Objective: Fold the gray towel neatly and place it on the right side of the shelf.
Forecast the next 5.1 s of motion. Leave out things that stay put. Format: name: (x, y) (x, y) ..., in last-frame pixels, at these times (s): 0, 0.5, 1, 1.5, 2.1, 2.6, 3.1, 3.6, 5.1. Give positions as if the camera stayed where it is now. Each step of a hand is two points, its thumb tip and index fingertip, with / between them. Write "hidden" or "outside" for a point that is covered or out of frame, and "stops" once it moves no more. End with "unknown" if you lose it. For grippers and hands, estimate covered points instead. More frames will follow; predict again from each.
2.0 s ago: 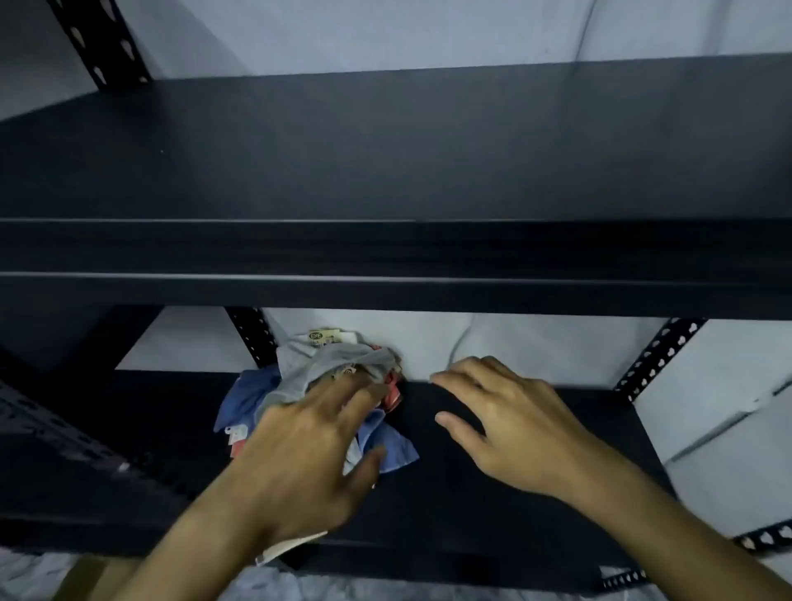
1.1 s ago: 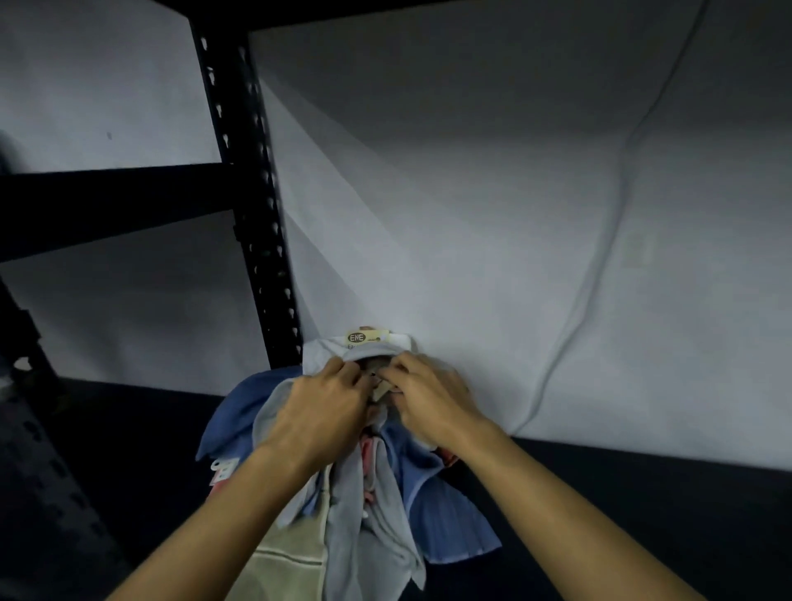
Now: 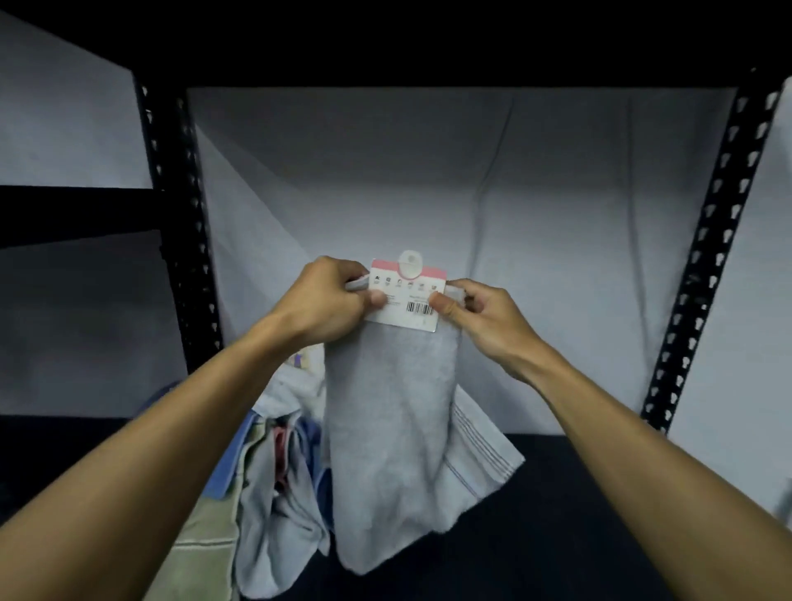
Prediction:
gray striped face towel: (394, 421) (548, 452) (593, 472) (548, 557) (537, 545) (549, 532) (568, 553) (566, 551) (584, 551)
left hand: (382, 292)/(379, 296) (536, 367)/(524, 356) (553, 379)/(564, 389) (507, 466)/(515, 479) (494, 463)/(481, 458) (483, 575)/(483, 535) (485, 577)/(488, 534) outside/(500, 553) (520, 577)/(545, 551)
right hand: (429, 298)/(424, 295) (581, 380)/(576, 367) (639, 387)/(630, 373) (577, 474)/(567, 460) (575, 480)/(580, 466) outside (644, 558)/(651, 556) (633, 587)/(651, 557) (643, 542)/(622, 538)

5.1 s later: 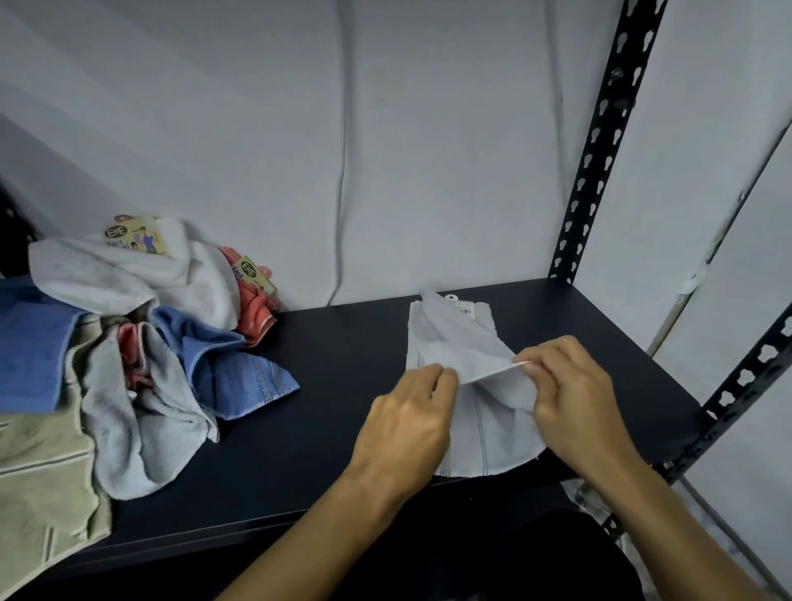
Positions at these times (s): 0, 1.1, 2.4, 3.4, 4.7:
gray striped face towel: (474, 384) (468, 359) (470, 366) stops
left hand: (415, 419)/(438, 392) (413, 440)/(418, 440) (419, 405)/(415, 372) (414, 414)/(407, 369) (428, 360)/(416, 330)
right hand: (535, 365)/(515, 365) (466, 418)/(455, 395) (447, 425)/(428, 412) (449, 461)/(436, 443) (430, 460)/(425, 427)

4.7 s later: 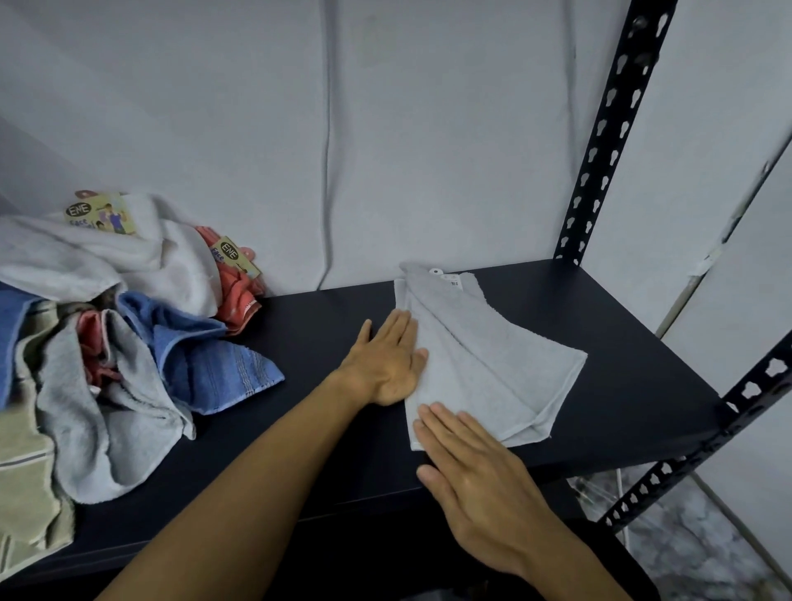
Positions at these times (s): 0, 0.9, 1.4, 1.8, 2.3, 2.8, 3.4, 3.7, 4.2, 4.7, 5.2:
gray striped face towel: (473, 357) (472, 360) (466, 365) (467, 363) (444, 349) (449, 355) (451, 361) stops
left hand: (423, 348)/(411, 316) (421, 299)/(404, 274) (412, 466)/(414, 450) (402, 459)/(406, 450) (404, 460)/(412, 441) (400, 458)/(408, 442) (429, 457)/(423, 418) (428, 453)/(427, 442) (433, 426)/(428, 427) (424, 440)/(417, 441) (413, 451)/(410, 454)
right hand: (424, 460)/(419, 421) (417, 462)/(408, 421) (569, 352)/(590, 348) (572, 334)/(574, 335) (423, 403)/(411, 381) (420, 428)/(412, 427) (519, 444)/(540, 436) (517, 439)/(527, 441) (523, 435)/(523, 432) (536, 431)/(536, 443) (531, 443)/(536, 452)

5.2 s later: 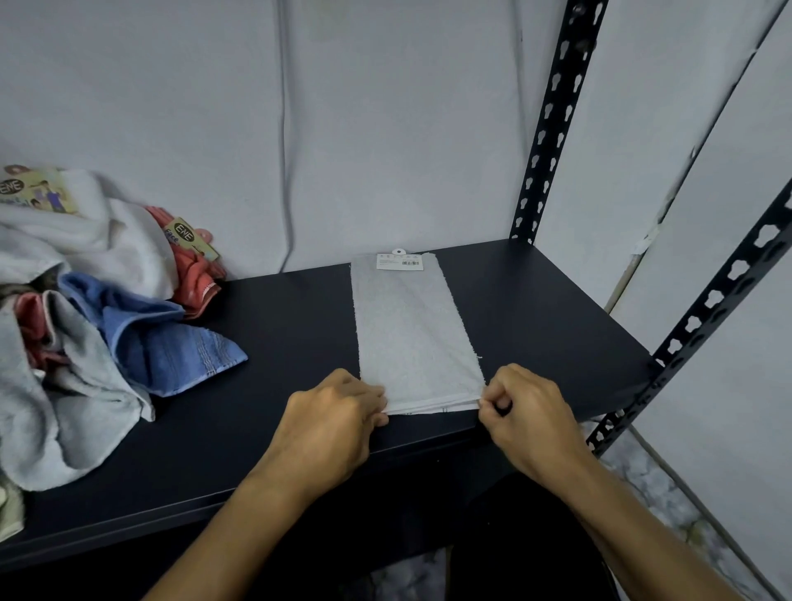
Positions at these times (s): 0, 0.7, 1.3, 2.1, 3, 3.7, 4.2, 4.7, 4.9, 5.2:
gray striped face towel: (413, 332) (407, 347) (406, 360) (393, 342) (389, 340) (383, 337) (381, 342) (384, 289) (386, 244) (369, 349)
left hand: (377, 418)/(374, 420) (384, 460)/(374, 424) (360, 342)/(372, 320) (357, 298)/(352, 301) (347, 296)/(339, 290) (345, 286)/(343, 291) (356, 299)/(358, 290) (349, 248)/(345, 237) (333, 261)/(329, 244) (330, 411)/(325, 406)
right hand: (487, 403)/(491, 410) (450, 448)/(439, 401) (452, 345)/(448, 345) (414, 299)/(416, 298) (416, 297)/(416, 300) (417, 299)/(416, 302) (412, 301)/(417, 294) (419, 246)/(428, 246) (432, 255)/(435, 244) (428, 387)/(424, 387)

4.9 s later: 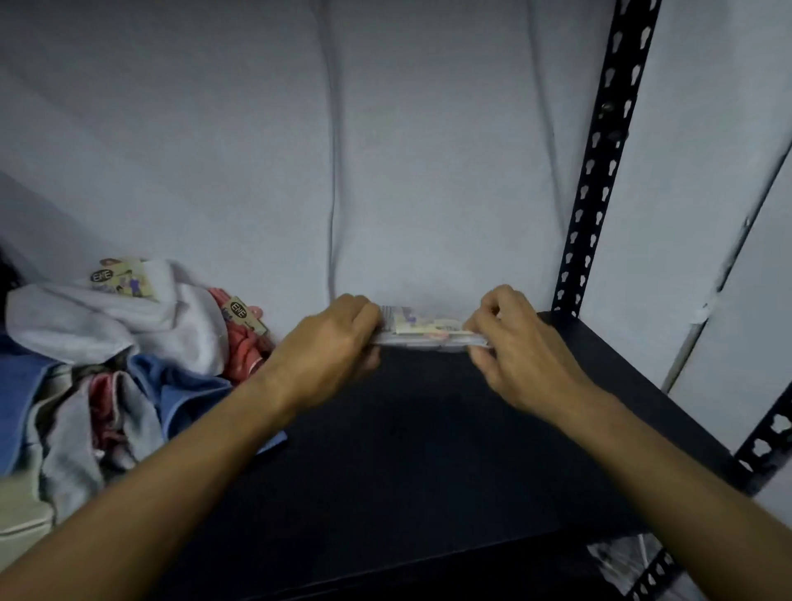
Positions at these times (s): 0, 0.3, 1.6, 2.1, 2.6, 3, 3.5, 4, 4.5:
gray striped face towel: (427, 331) (408, 438) (397, 456) (410, 453) (418, 443) (411, 449) (410, 457) (404, 458) (402, 459)
left hand: (374, 347)/(371, 331) (367, 509)/(363, 502) (381, 432)/(376, 395) (373, 444)/(360, 458) (344, 461)/(398, 413) (372, 502)/(366, 468) (402, 463)/(384, 440) (406, 482)/(392, 422) (405, 473)/(387, 463)
right hand: (473, 341)/(476, 329) (472, 484)/(467, 483) (392, 431)/(398, 389) (412, 405)/(412, 356) (421, 540)/(396, 492) (474, 512)/(443, 488) (450, 463)/(462, 487) (458, 460)/(454, 475) (443, 421)/(448, 434)

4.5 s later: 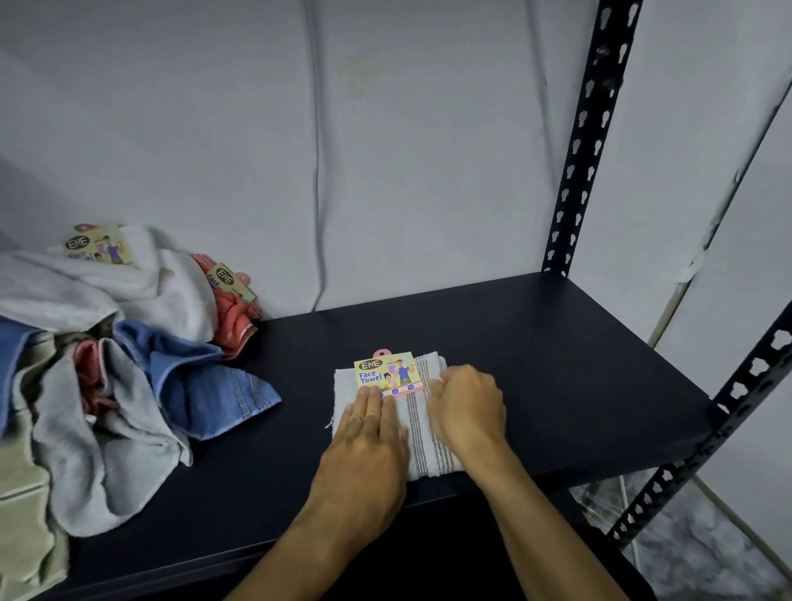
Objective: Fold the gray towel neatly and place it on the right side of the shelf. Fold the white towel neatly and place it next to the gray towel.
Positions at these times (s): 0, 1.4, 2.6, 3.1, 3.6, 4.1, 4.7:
gray striped face towel: (396, 415) (401, 415) (400, 411) (497, 337) (529, 298) (529, 294) (520, 293)
left hand: (398, 427)/(381, 420) (398, 412)/(379, 368) (393, 428)/(378, 373) (505, 345)/(479, 311) (536, 304)/(506, 277) (535, 302)/(505, 276) (482, 312)/(471, 289)
right hand: (435, 377)/(440, 390) (452, 352)/(453, 346) (410, 415)/(405, 363) (515, 336)/(507, 304) (543, 296)/(535, 271) (542, 294)/(534, 271) (516, 276)/(505, 264)

